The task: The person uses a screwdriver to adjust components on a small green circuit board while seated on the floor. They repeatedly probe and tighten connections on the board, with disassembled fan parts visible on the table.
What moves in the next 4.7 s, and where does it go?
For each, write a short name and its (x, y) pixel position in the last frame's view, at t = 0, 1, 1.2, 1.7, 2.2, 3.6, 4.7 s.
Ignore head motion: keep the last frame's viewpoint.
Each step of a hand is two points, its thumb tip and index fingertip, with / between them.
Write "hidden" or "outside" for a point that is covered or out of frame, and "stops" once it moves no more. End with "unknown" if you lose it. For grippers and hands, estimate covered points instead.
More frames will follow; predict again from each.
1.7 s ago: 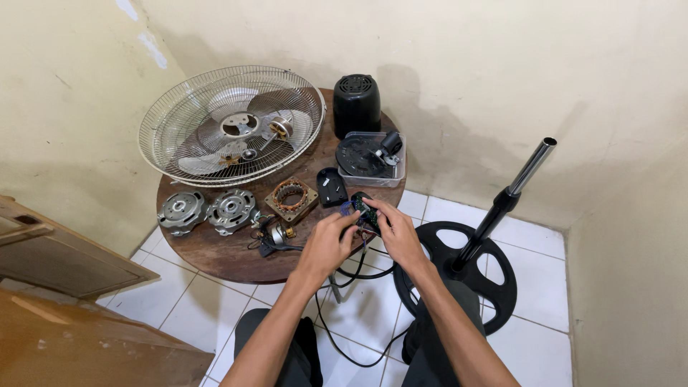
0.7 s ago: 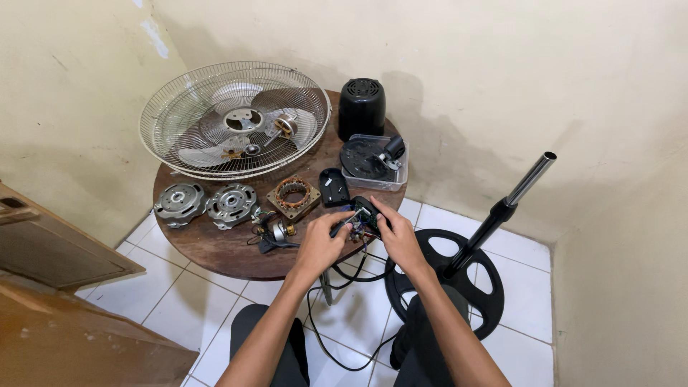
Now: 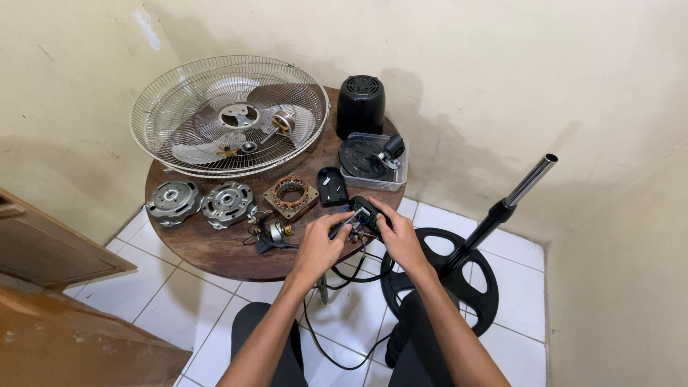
right hand: (377, 214)/(370, 196) (381, 217)/(367, 197) (379, 217)/(366, 194) (361, 225)/(365, 196) (367, 215)/(366, 196) stops

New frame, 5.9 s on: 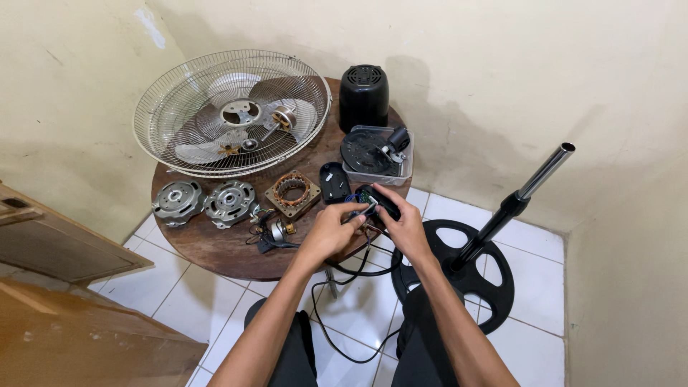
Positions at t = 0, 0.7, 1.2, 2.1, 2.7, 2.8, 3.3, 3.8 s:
black-handled screwdriver: (354, 214) (359, 210) (356, 197) (351, 210) (344, 207) (345, 208) (372, 230) (362, 215)
black housing with green circuit board: (377, 203) (380, 208) (383, 207) (391, 200) (391, 198) (390, 197) (399, 187) (398, 185)
left hand: (363, 218)/(365, 204) (361, 219)/(366, 200) (356, 200)/(356, 192) (366, 210)/(364, 208) (361, 210)/(360, 202) (366, 211)/(362, 199) (380, 233)/(383, 207) (384, 222)/(372, 199)
right hand: (376, 208)/(374, 186) (379, 210)/(377, 187) (390, 205)/(387, 187) (400, 200)/(398, 182) (398, 197)/(400, 178) (397, 197)/(399, 179) (408, 192)/(417, 171) (407, 193)/(413, 170)

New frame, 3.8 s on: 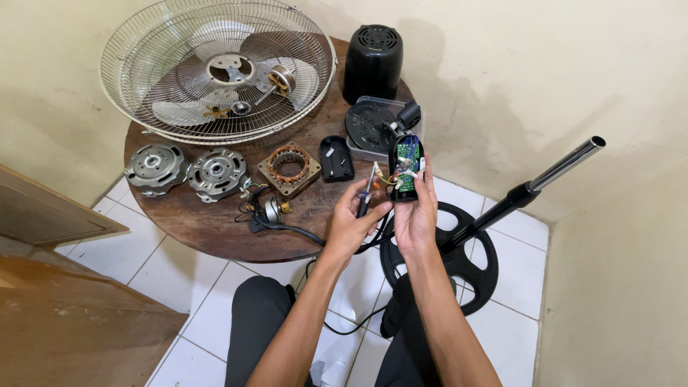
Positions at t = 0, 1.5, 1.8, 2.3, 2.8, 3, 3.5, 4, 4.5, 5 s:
black-handled screwdriver: (365, 198) (351, 202) (356, 201) (340, 197) (357, 200) (356, 199) (353, 197) (349, 198) (347, 201) (354, 202)
black housing with green circuit board: (406, 168) (385, 178) (383, 181) (390, 175) (392, 176) (392, 177) (388, 182) (384, 189) (388, 187) (397, 188)
left hand: (389, 208)/(377, 180) (379, 207)/(363, 197) (376, 206)/(370, 197) (362, 195)/(357, 187) (376, 200)/(372, 188) (374, 198)/(368, 187) (374, 195)/(366, 199) (371, 197)/(368, 203) (366, 202)/(365, 198) (376, 205)/(373, 198)
right hand: (417, 177)/(424, 152) (387, 188)/(388, 180) (386, 192)/(392, 174) (390, 193)/(396, 176) (391, 195)/(400, 174) (390, 194)/(401, 171) (386, 202)/(404, 174) (379, 207)/(399, 181) (384, 201)/(397, 177) (402, 210)/(394, 194)

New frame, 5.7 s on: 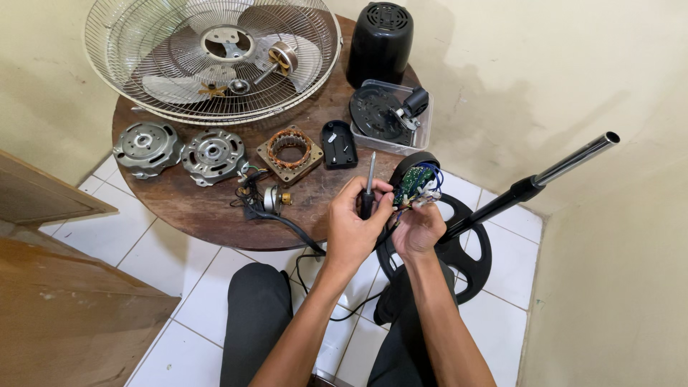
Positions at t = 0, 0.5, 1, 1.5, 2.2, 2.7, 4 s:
black-handled screwdriver: (368, 193) (361, 192) (360, 193) (357, 188) (355, 185) (355, 186) (324, 158)
black housing with green circuit board: (414, 181) (406, 173) (402, 171) (399, 173) (394, 173) (394, 173) (383, 166)
left hand: (390, 196)/(388, 189) (386, 192)/(382, 186) (384, 193)/(383, 193) (382, 189)/(381, 189) (380, 184)/(373, 188) (378, 184)/(372, 189) (335, 162)/(336, 150)
right hand: (420, 199)/(412, 190) (403, 196)/(398, 167) (400, 194)/(394, 169) (397, 194)/(394, 172) (391, 194)/(395, 167) (390, 197)/(401, 164) (390, 170)/(384, 166)

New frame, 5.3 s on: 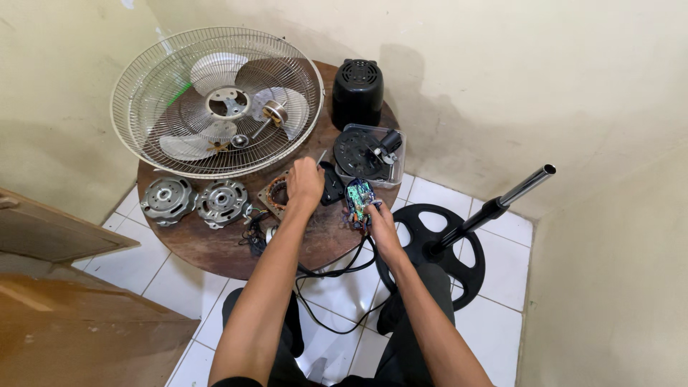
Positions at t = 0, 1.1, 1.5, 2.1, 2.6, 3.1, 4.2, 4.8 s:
black-handled screwdriver: (318, 162) (326, 204) stops
left hand: (322, 169)/(315, 170) (345, 203)/(344, 200) (344, 205)/(343, 201) (343, 207)/(339, 203) (340, 204)/(339, 201) (342, 204)/(338, 200) (344, 208)/(340, 205) (345, 207)/(341, 206)
right hand: (367, 205)/(359, 199) (364, 209)/(361, 204) (362, 210)/(358, 206) (362, 209)/(357, 206) (363, 208)/(358, 203) (362, 210)/(358, 202) (348, 207)/(350, 201) (344, 215)/(352, 199)

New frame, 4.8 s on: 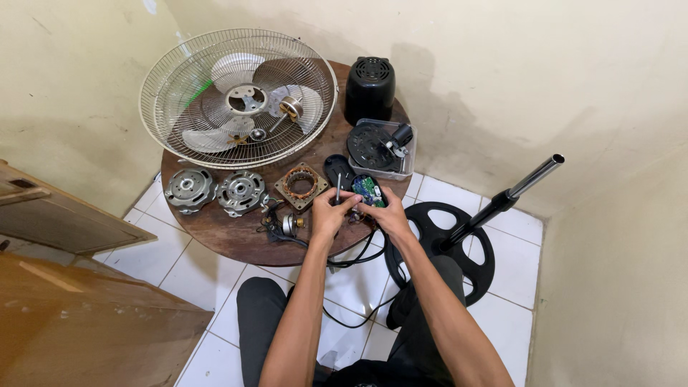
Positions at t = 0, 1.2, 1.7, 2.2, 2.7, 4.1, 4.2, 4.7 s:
left hand: (359, 197)/(355, 197) (353, 199)/(350, 196) (355, 198)/(351, 196) (350, 194)/(347, 193) (344, 203)/(347, 190) (347, 204)/(349, 192) (348, 205)/(349, 194) (342, 203)/(345, 194)

